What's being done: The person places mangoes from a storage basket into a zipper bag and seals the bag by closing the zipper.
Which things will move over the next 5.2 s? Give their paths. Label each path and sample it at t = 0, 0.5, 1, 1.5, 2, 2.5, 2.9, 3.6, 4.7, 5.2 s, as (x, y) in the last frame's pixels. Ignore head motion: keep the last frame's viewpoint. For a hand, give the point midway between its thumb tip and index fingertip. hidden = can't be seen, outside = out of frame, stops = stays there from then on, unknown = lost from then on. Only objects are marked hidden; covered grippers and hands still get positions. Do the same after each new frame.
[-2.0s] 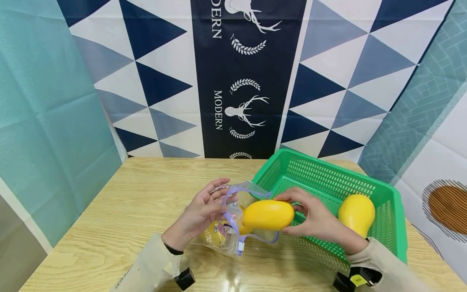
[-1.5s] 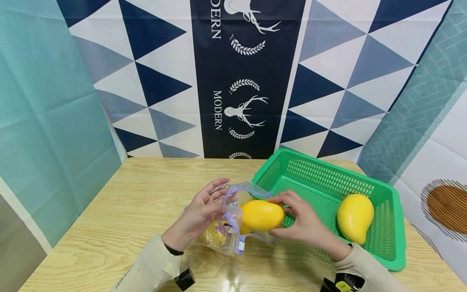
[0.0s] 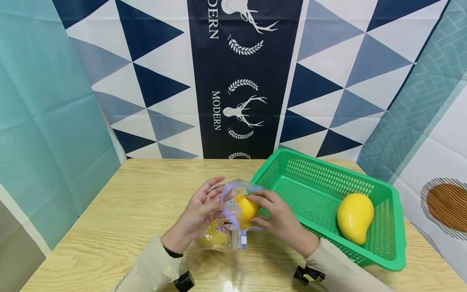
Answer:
yellow mango: (247, 208) (244, 210) (241, 215) stops
right hand: (257, 210) (256, 208) (257, 214) (267, 213) (281, 213) (300, 210) (317, 208) (339, 201) (355, 197) unknown

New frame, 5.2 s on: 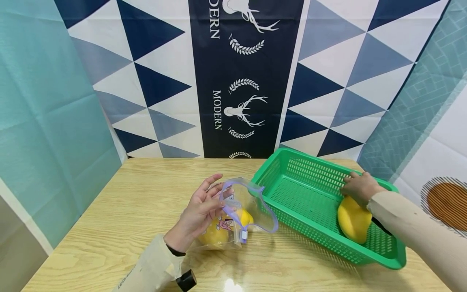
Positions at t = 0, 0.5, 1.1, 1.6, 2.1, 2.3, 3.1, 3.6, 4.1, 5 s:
yellow mango: (350, 215) (344, 213) (323, 205) (314, 196) (306, 194) (306, 193) (302, 188) (300, 186) (300, 184) (302, 176)

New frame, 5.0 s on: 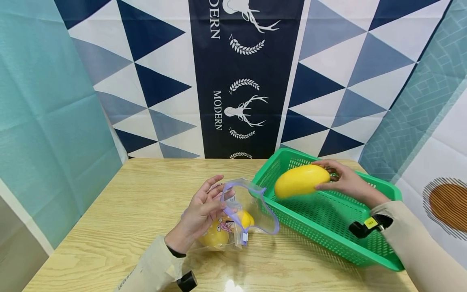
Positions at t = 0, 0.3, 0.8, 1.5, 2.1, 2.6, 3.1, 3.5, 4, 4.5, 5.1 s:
yellow mango: (302, 181) (304, 178) (305, 173) (306, 171) (305, 175) (302, 181) (295, 190) (289, 197) (281, 203) (277, 200) (272, 201)
right hand: (322, 175) (324, 173) (328, 169) (331, 168) (333, 174) (331, 181) (323, 190) (316, 196) (307, 203) (302, 203) (293, 205)

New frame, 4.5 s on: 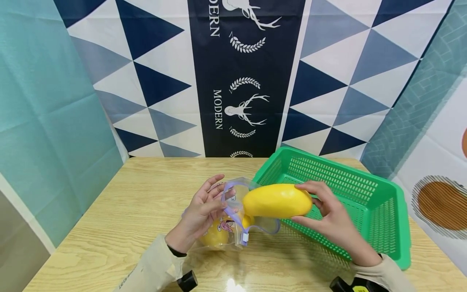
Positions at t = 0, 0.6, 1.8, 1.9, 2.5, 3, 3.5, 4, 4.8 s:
clear zipper bag with purple seal: (233, 217) (233, 220) (230, 223) (230, 223) (226, 220) stops
yellow mango: (277, 201) (272, 202) (257, 200) (256, 200) (250, 196) (246, 193) (244, 196) stops
left hand: (232, 189) (233, 191) (232, 191) (232, 190) (227, 186) (224, 183) (223, 183) stops
right hand: (303, 204) (294, 206) (271, 205) (270, 204) (264, 200) (262, 195) (261, 198) (265, 197) (271, 199)

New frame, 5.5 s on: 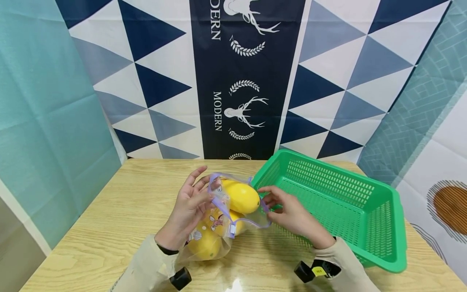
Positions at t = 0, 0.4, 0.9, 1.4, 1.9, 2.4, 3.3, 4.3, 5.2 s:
clear zipper bag with purple seal: (224, 218) (224, 217) (222, 214) (223, 210) (225, 206) stops
yellow mango: (233, 222) (233, 221) (233, 218) (234, 211) (236, 206) (237, 202) (244, 205) stops
yellow mango: (241, 197) (240, 193) (233, 188) (223, 182) (218, 182) (216, 179) (222, 183) stops
left hand: (217, 180) (215, 178) (210, 175) (202, 170) (197, 168) (193, 167) (198, 167) (221, 194) (218, 198)
right hand: (270, 203) (273, 197) (270, 186) (268, 173) (268, 165) stops

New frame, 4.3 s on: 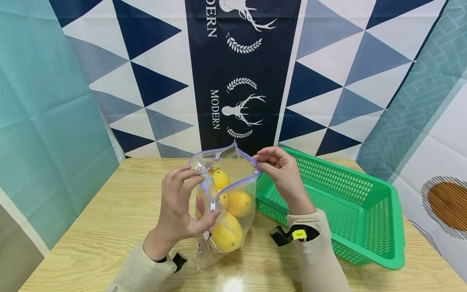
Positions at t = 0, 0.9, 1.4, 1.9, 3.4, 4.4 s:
yellow mango: (239, 203) (238, 204) (235, 209) (232, 215) (234, 229) (241, 227)
yellow mango: (219, 181) (218, 182) (219, 184) (221, 187) (238, 200) (242, 197)
left hand: (217, 193) (214, 197) (205, 192) (203, 193) (179, 171) (177, 170)
right hand: (266, 159) (265, 160) (262, 163) (260, 156) (275, 160) (283, 159)

